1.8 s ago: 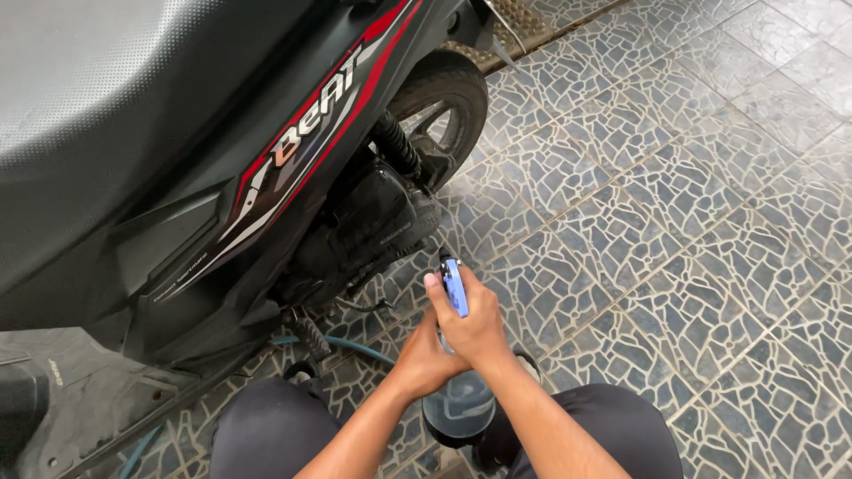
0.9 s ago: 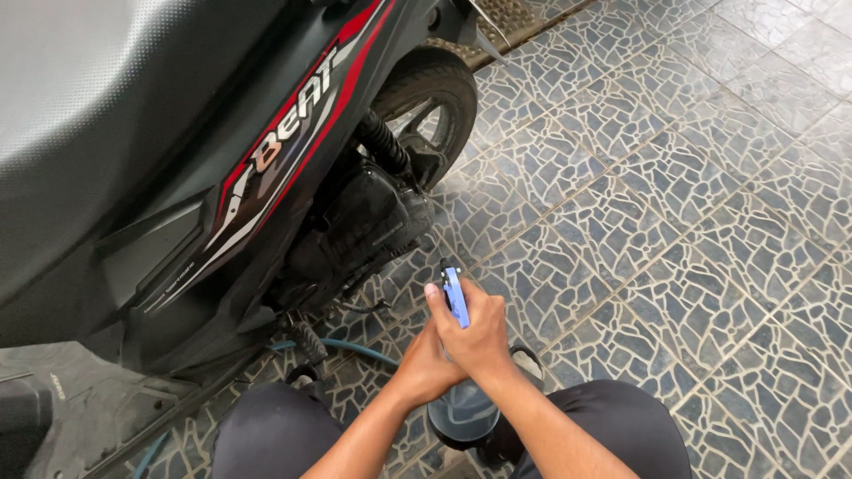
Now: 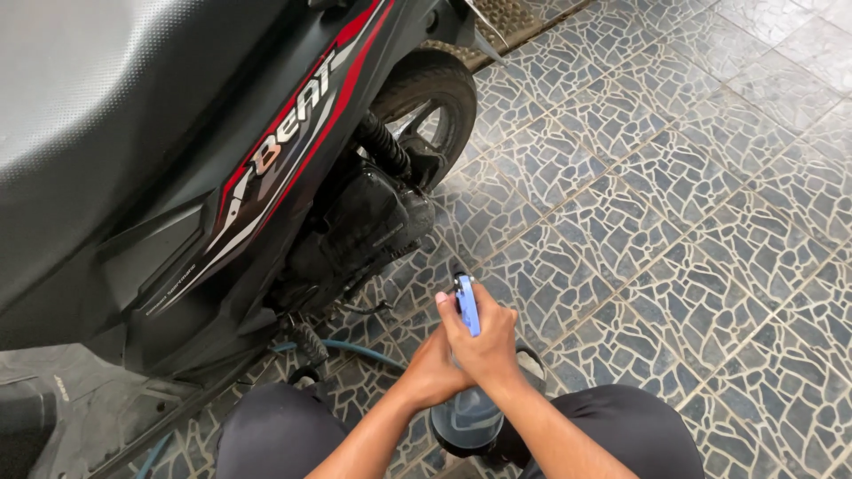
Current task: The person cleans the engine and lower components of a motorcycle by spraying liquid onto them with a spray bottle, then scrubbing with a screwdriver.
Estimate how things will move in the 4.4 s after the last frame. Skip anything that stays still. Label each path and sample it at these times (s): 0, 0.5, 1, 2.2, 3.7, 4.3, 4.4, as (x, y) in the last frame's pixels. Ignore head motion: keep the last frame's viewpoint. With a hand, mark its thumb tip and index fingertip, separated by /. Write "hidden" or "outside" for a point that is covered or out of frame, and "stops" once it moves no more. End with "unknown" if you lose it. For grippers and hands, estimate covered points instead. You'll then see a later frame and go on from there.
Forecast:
left hand: (488, 376)/(459, 304) (492, 381)/(466, 307) (488, 378)/(472, 330) (486, 378)/(474, 339) (486, 389)/(473, 340) (491, 383)/(461, 334) (492, 384)/(461, 329)
right hand: (441, 297)/(454, 311) (448, 305)/(458, 313) (438, 305)/(449, 318) (438, 304)/(449, 321) (446, 308)/(458, 325) (435, 318)/(443, 334) (435, 320)/(445, 328)

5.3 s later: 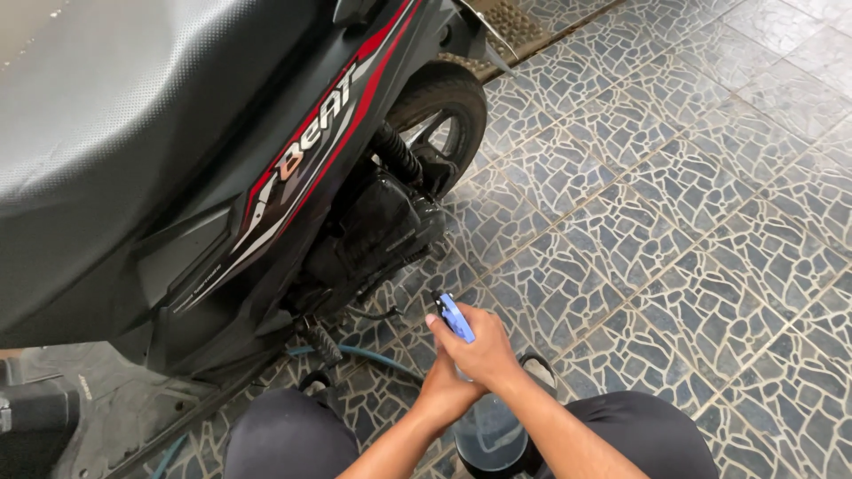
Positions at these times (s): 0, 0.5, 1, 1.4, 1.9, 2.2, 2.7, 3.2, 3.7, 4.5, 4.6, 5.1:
clear spray bottle with blue trigger head: (485, 404) (478, 404) (477, 402) (473, 400) (473, 400) (472, 400) (468, 397) (464, 392) (465, 388) (466, 382) (466, 383) (467, 389)
left hand: (494, 380)/(474, 344) (494, 385)/(481, 345) (496, 386)/(473, 322) (489, 379)/(476, 329) (493, 381)/(468, 320) (489, 377)/(476, 331) (490, 369)/(467, 314) (485, 359)/(461, 310) (484, 356)/(466, 315) (483, 355)/(456, 310) (482, 354)/(463, 312) (484, 361)/(474, 327)
right hand: (435, 321)/(446, 340) (445, 313)/(453, 326) (448, 317)/(453, 314) (447, 316)/(452, 322) (449, 316)/(453, 319) (447, 317)/(457, 328) (443, 324)/(446, 318) (446, 330)/(443, 319) (446, 331)/(449, 324) (444, 333)/(449, 334) stops

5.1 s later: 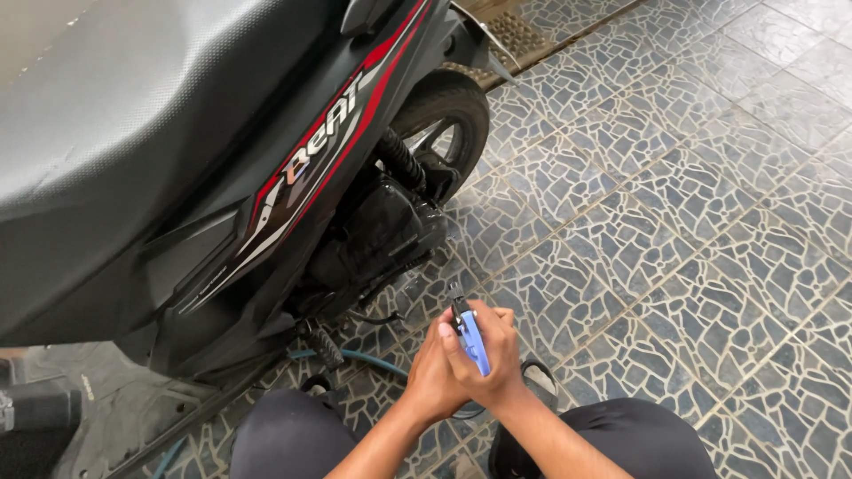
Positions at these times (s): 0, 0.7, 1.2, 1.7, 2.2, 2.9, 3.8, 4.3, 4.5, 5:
clear spray bottle with blue trigger head: (469, 389) (471, 399) (469, 397) (443, 400) (401, 399) (406, 400) (410, 402) stops
left hand: (485, 361)/(476, 328) (489, 372)/(479, 330) (488, 371)/(474, 329) (449, 377)/(441, 338) (421, 384)/(413, 353) (426, 383)/(416, 337) (428, 387)/(420, 344) (434, 385)/(419, 340) stops
right hand: (443, 329)/(451, 331) (441, 327)/(443, 320) (438, 333)/(435, 314) (382, 339)/(395, 293) (360, 326)/(362, 291) (359, 333)/(365, 307) (365, 338)/(369, 310) (367, 337)/(371, 298) (370, 337)/(371, 295) (359, 337)/(369, 313)

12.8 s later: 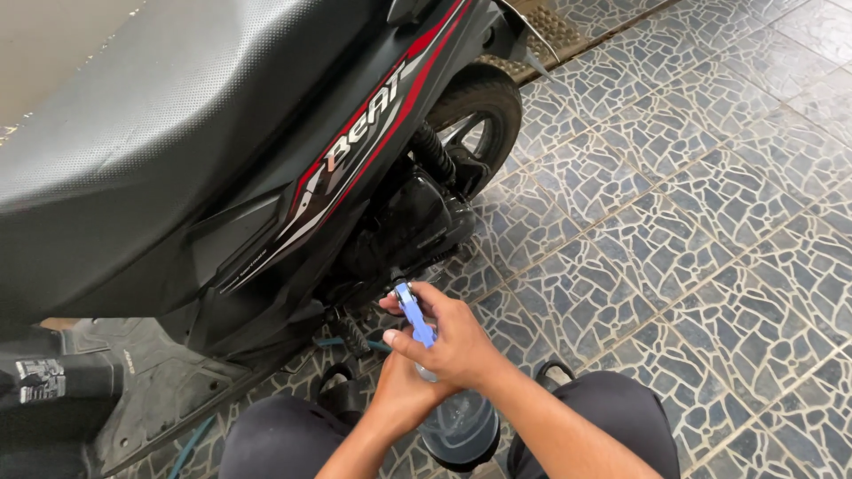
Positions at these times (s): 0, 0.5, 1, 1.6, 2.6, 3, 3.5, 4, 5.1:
clear spray bottle with blue trigger head: (450, 402) (454, 402) (469, 410) (499, 404) (509, 396) stops
right hand: (387, 340)/(393, 302) (398, 335)/(398, 297) (437, 322)/(443, 303) (469, 313)/(478, 313) (483, 305)/(498, 313) (484, 305)/(497, 315) (482, 304)/(492, 313) (480, 307)/(491, 303) (480, 308)/(493, 321)

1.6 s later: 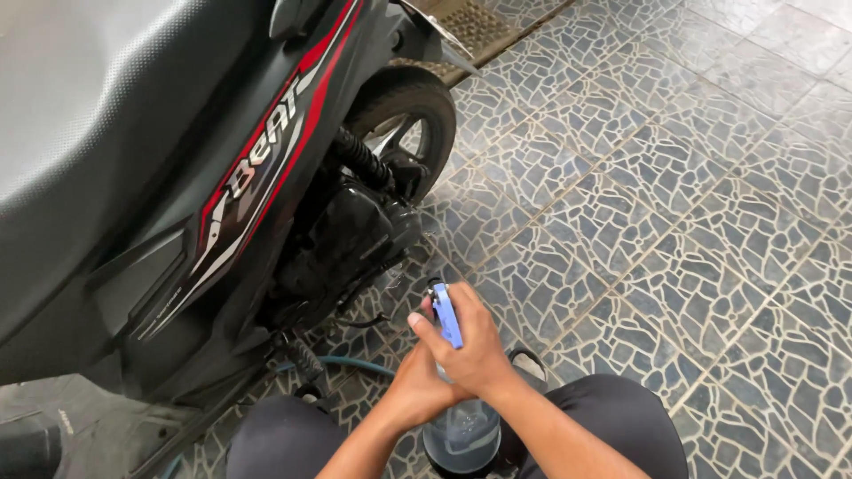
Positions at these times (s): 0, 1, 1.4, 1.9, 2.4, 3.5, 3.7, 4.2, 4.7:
clear spray bottle with blue trigger head: (458, 406) (469, 396) (467, 396) (463, 396) (462, 397) (467, 396) (468, 397) (462, 380) (449, 372)
left hand: (479, 388)/(465, 341) (496, 379)/(472, 330) (492, 379)/(472, 331) (485, 380)/(470, 335) (482, 383)/(472, 339) (487, 379)/(470, 336) (484, 373)/(469, 336) (476, 345)/(458, 329) (473, 351)/(449, 310)
right hand: (418, 318)/(428, 316) (433, 307)/(451, 313) (435, 307)/(449, 315) (432, 306)/(445, 314) (431, 309)/(442, 304) (431, 310)/(445, 322) (426, 315)/(436, 309) (410, 322)/(415, 293) (408, 326)/(418, 294)

